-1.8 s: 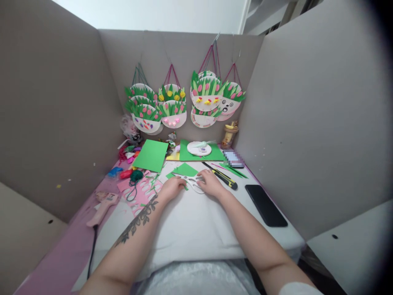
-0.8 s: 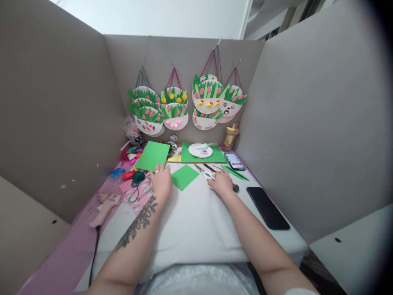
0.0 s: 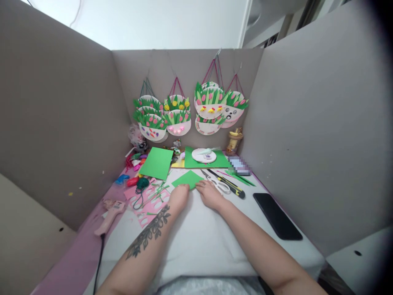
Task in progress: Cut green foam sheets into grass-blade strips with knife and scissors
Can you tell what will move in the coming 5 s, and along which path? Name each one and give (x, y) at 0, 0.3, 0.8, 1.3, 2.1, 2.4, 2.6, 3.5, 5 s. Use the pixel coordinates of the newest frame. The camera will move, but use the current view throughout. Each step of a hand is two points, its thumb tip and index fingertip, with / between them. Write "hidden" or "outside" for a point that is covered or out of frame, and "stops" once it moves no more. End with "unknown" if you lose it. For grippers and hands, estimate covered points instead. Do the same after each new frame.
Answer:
left hand: (186, 190)/(188, 192) (182, 189)/(185, 191) (180, 191)/(184, 191) (183, 190)/(184, 193) (182, 188)/(181, 190) (182, 190)/(180, 193) (179, 191)/(178, 194) (181, 191)/(180, 193) (180, 193)/(183, 196)
right hand: (201, 193)/(193, 189) (201, 193)/(194, 190) (201, 190)/(199, 191) (201, 189)/(199, 191) (199, 187)/(199, 188) (200, 187)/(201, 188) (200, 187)/(201, 188) (200, 187)/(201, 189) (204, 194)/(200, 195)

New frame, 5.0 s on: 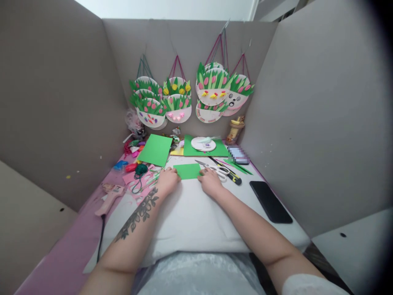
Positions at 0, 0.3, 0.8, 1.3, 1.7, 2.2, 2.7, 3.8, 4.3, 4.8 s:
left hand: (178, 179)/(181, 182) (171, 182)/(173, 184) (180, 179)/(186, 180) (169, 173)/(174, 169) (171, 173)/(176, 171) (176, 178)/(178, 180) (177, 178)/(179, 179) (176, 177)/(174, 179) (181, 178)/(183, 180) (169, 182)/(176, 180)
right hand: (202, 180)/(198, 181) (207, 178)/(204, 180) (196, 178)/(194, 180) (196, 177)/(194, 178) (209, 170)/(202, 169) (199, 177)/(198, 179) (196, 177)/(194, 178) (192, 174)/(192, 175) (195, 174)/(193, 173) (205, 168)/(200, 167)

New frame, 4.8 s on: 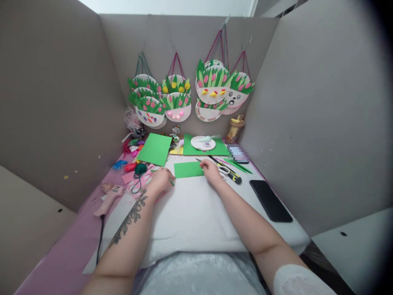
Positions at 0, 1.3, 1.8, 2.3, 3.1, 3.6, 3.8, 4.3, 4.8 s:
left hand: (168, 182)/(175, 180) (181, 178)/(185, 179) (180, 174)/(181, 176) (175, 172)/(173, 174) (174, 173)/(178, 172) (181, 177)/(181, 177) (173, 176)/(173, 178) (171, 172)/(176, 171) (184, 178)/(186, 178)
right hand: (205, 168)/(199, 167) (195, 177)/(194, 179) (194, 174)/(191, 175) (196, 172)/(197, 172) (199, 173)/(192, 171) (196, 178)/(190, 176) (202, 176)/(198, 178) (203, 175)/(198, 173) (191, 180)/(186, 174)

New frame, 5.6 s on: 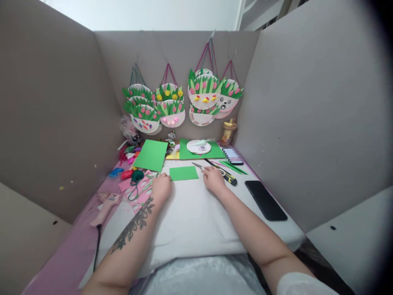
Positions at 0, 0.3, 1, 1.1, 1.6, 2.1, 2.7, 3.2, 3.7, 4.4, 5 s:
black and yellow utility knife: (223, 174) (220, 170) (229, 165) (231, 160) (202, 169) (211, 175) (212, 175) (206, 177) (213, 176) (210, 177) (204, 180)
left hand: (166, 182)/(170, 182) (176, 179)/(178, 179) (170, 178)/(174, 179) (171, 178)/(174, 179) (175, 181)/(180, 180) (179, 180)/(185, 179) (181, 180)/(187, 177) (179, 180)/(184, 176) (180, 180)/(183, 177) (186, 181)/(185, 183) (179, 181)/(183, 177)
right hand: (207, 175)/(203, 173) (228, 175)/(225, 168) (236, 174)/(235, 168) (234, 169)/(234, 163) (205, 176)/(205, 169) (215, 177)/(207, 172) (216, 176)/(206, 172) (210, 179)/(201, 175) (217, 178)/(207, 173) (217, 179)/(206, 175) (209, 182)/(199, 179)

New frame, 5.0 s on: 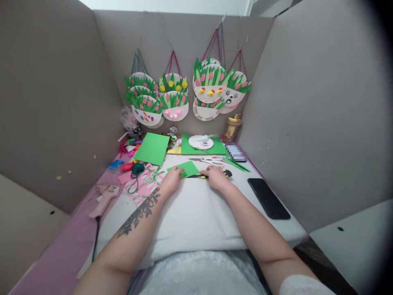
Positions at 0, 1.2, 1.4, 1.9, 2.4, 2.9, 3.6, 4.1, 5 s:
black and yellow utility knife: (205, 175) (204, 175) (203, 176) (205, 174) (206, 175) (203, 178) (195, 184) (197, 185) (199, 185)
left hand: (180, 176)/(184, 172) (178, 178)/(184, 174) (177, 178)/(183, 173) (177, 178)/(180, 177) (180, 179)/(184, 179) (178, 178)/(183, 172) (177, 177)/(185, 178) (180, 177)/(180, 179) (179, 163)/(178, 167)
right hand: (211, 178)/(200, 175) (208, 175)/(199, 173) (206, 177)/(198, 175) (209, 175)/(199, 172) (210, 176)/(201, 174) (207, 179)/(199, 177) (198, 184)/(189, 182) (198, 182)/(195, 177) (200, 171)/(201, 173)

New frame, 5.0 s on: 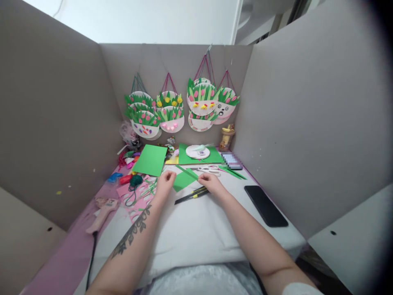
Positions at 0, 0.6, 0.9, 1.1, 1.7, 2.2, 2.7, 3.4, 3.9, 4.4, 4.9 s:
white-handled scissors: (205, 170) (205, 170) (205, 170) (205, 170) (206, 170) (209, 171) (209, 172) (204, 175) (216, 166) (188, 185) (187, 185)
thin green foam strip: (188, 173) (185, 179) (185, 177) (182, 178) (171, 174) (176, 177) (170, 165) (148, 170) (162, 170) (158, 167) (159, 169)
left hand: (177, 174)/(176, 177) (179, 174)/(175, 181) (182, 176)/(180, 179) (190, 184)/(184, 188) (175, 172)/(173, 178) (183, 178)/(175, 179) (179, 167)/(175, 171) (155, 168)/(154, 170) (175, 169)/(170, 171) (174, 169)/(169, 169) (173, 171)/(166, 168)
right hand: (198, 181)/(199, 182) (191, 186)/(192, 188) (191, 185)/(193, 187) (190, 186)/(193, 188) (213, 171)/(210, 168) (213, 177)/(213, 171) (213, 178)/(211, 173) (213, 180)/(212, 175) (215, 170)/(216, 168) (190, 202)/(190, 199) (189, 202)/(190, 198)

